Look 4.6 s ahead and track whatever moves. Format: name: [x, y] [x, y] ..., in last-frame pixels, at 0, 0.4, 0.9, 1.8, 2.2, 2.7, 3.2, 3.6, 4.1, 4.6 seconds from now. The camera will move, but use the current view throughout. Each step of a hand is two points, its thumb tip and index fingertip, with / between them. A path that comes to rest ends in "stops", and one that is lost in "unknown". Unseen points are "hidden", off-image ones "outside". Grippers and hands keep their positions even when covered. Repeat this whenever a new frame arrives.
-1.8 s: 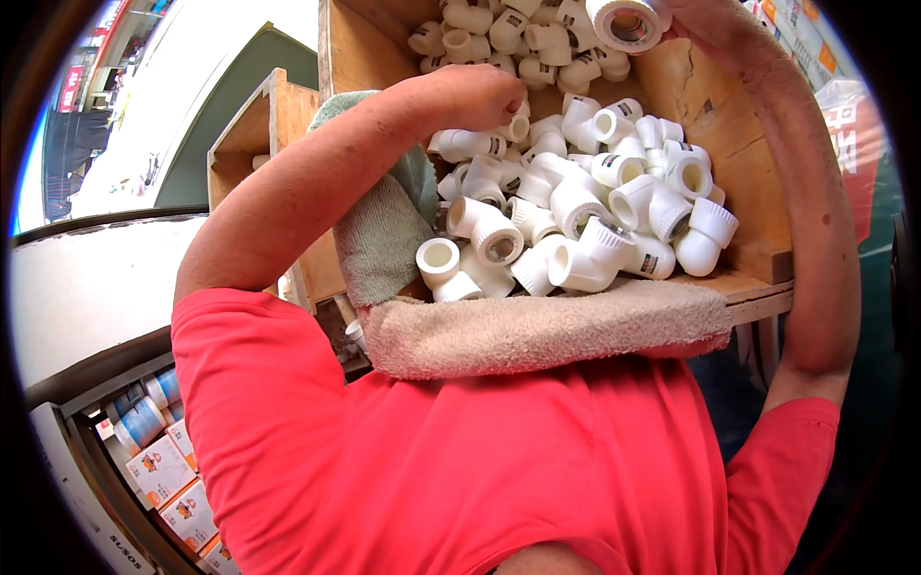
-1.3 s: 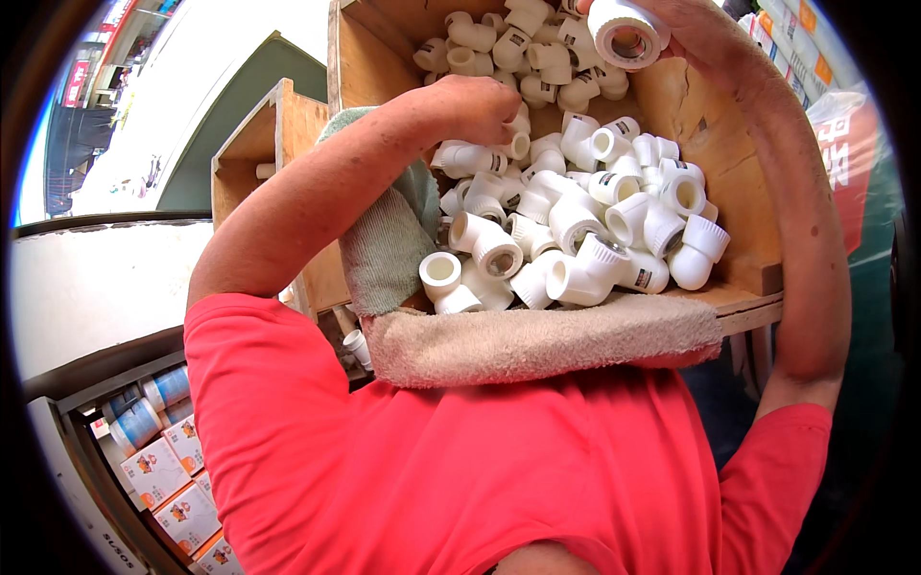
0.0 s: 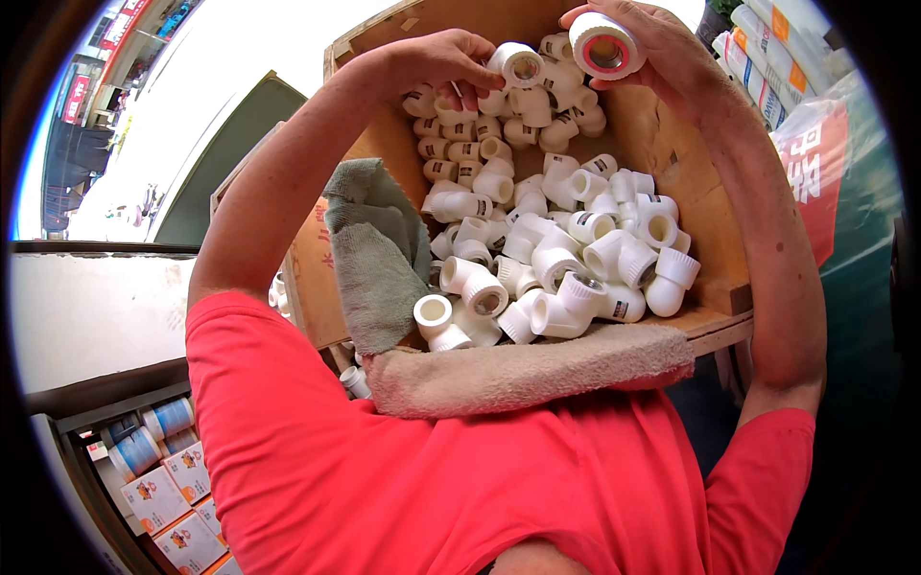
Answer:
white pipe fitting with red ring: [604, 46] [595, 72] [600, 68] [602, 64] [607, 56] [603, 59] [601, 60] [595, 73] [601, 79] [603, 78]
white threaded pipe elbow: [515, 66] [539, 102] [523, 166] [499, 185] stops
white threaded pipe elbow: hidden hidden hidden hidden hidden hidden [498, 92] [500, 127] [451, 208] [432, 237]
left hand: [502, 86]/[497, 81] [528, 132]/[521, 142] [503, 185]/[506, 166] [488, 155]/[491, 140] [440, 83]/[450, 66] [442, 80]/[461, 64] [474, 89]/[507, 86] [474, 126]/[508, 121] [432, 205]/[452, 191] [429, 208]/[443, 203]
right hand: outside/[568, 27] [580, 16]/[566, 47] [574, 11]/[561, 46] [579, 8]/[563, 44] [587, 1]/[566, 38] [585, 3]/[564, 38] [580, 7]/[562, 40] [568, 18]/[559, 50] stops

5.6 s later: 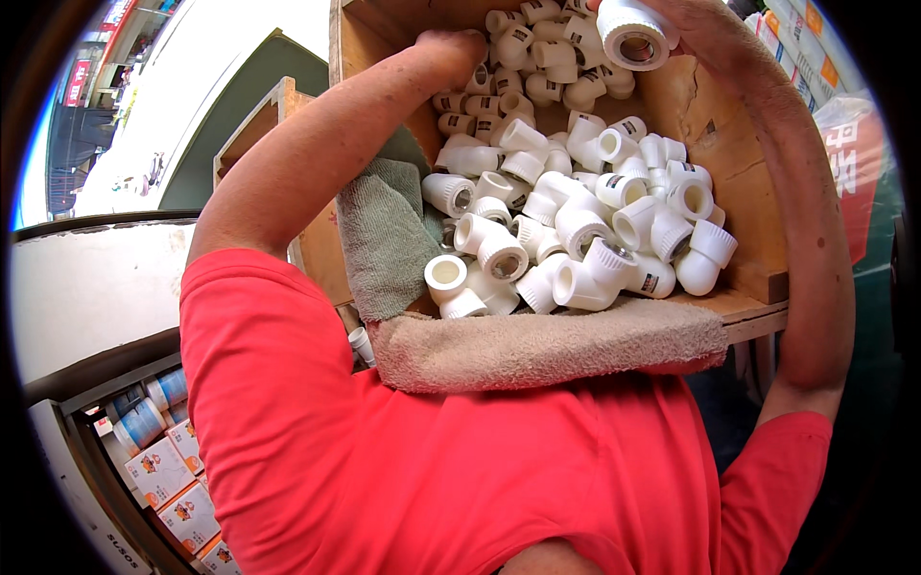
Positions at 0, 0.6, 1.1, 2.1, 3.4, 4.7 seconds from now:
white pipe fitting with red ring: [635, 36] [626, 35] [626, 54] [627, 85] [626, 62] [638, 32]
white threaded pipe elbow: hidden [497, 80] [570, 100] [578, 114] [525, 192] [525, 192]
left hand: [454, 87]/[468, 64] [480, 103]/[511, 70] [556, 133]/[594, 87] [558, 145]/[587, 111] [545, 167]/[538, 150] [589, 86]/[588, 69]
right hand: outside/[591, 5] outside/[590, 9] outside/[585, 25] [592, 33]/[614, 77] [598, 16]/[607, 57] outside/[607, 16]

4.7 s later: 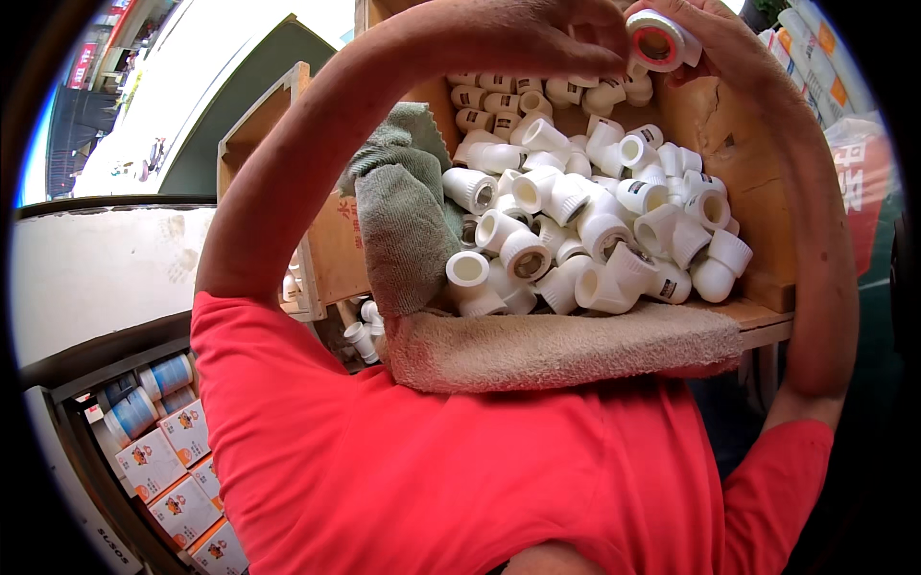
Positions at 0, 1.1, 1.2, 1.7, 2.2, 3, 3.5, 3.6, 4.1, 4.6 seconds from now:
white pipe fitting with red ring: [661, 42] [639, 33] [637, 33] [639, 45] [643, 48] [668, 41] [655, 26] [654, 26] [650, 19] [643, 19]
white threaded pipe elbow with ribbed collar: hidden [565, 37] [575, 47] [588, 52] [587, 59] [554, 257] [557, 254] stops
left hand: [617, 93]/[613, 75] [547, 23]/[553, 30] [548, 20]/[566, 38] [551, 15]/[585, 52] [556, 22]/[593, 55] [577, 215]/[569, 207] [577, 210]/[563, 212] [580, 209]/[566, 210] [574, 71]/[564, 52] [561, 67]/[560, 45]
right hand: outside/[630, 24] outside/[612, 18] outside/[614, 17] outside/[613, 28] outside/[615, 21] outside outside/[625, 8] outside/[625, 8] outside/[622, 6] outside/[616, 4]

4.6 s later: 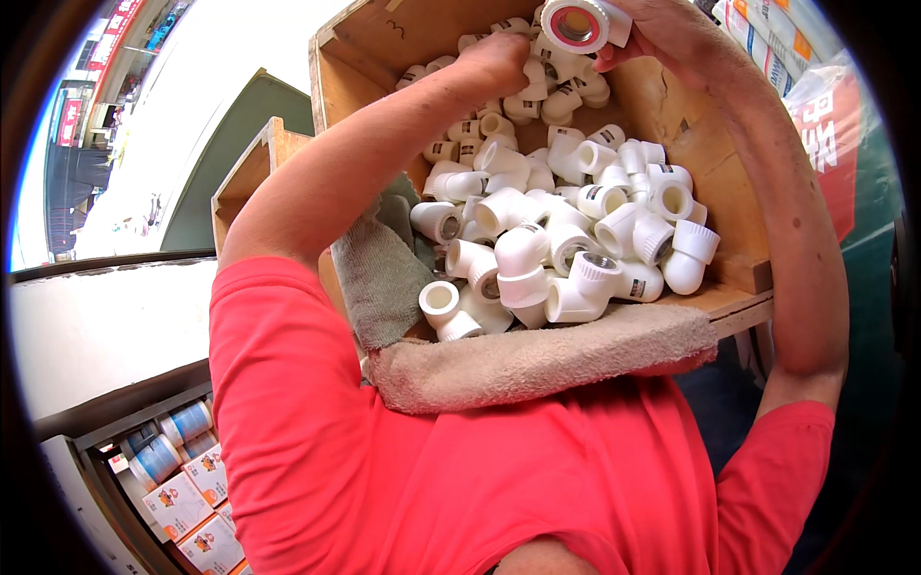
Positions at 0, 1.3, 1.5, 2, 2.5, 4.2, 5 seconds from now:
white pipe fitting with red ring: [581, 23] [589, 62] [589, 70] [595, 58] [600, 58] [589, 60] [580, 45]
white threaded pipe tee: hidden [535, 99] [534, 104] [534, 102] [490, 279] [471, 293] [471, 293]
left hand: [523, 83]/[520, 61] [500, 72]/[527, 100] [504, 76]/[528, 107] [493, 80]/[520, 100] [464, 258]/[499, 240] [431, 84]/[428, 74] [474, 61]/[499, 92]
right hand: outside/[554, 14] [565, 11]/[566, 46] [560, 21]/[570, 60] [569, 9]/[569, 47] [569, 10]/[571, 47] [559, 7]/[559, 46] outside/[557, 39]

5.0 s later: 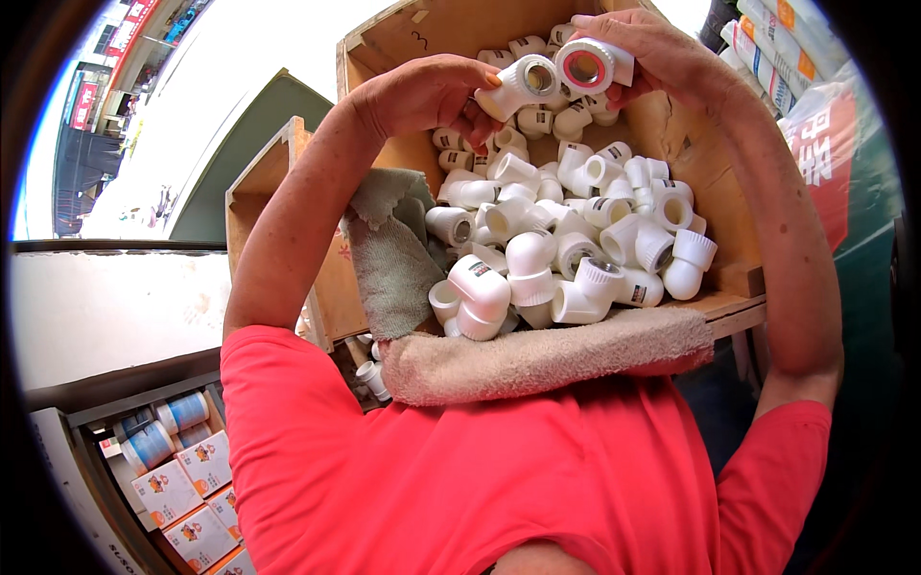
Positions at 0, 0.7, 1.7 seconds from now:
white pipe fitting with metal insert: [520, 86] [535, 111] [641, 282]
left hand: [493, 76]/[514, 106] [509, 95]/[526, 122] [641, 309]/[636, 243]
right hand: [570, 19]/[570, 58] [569, 9]/[567, 49] [581, 1]/[574, 41]

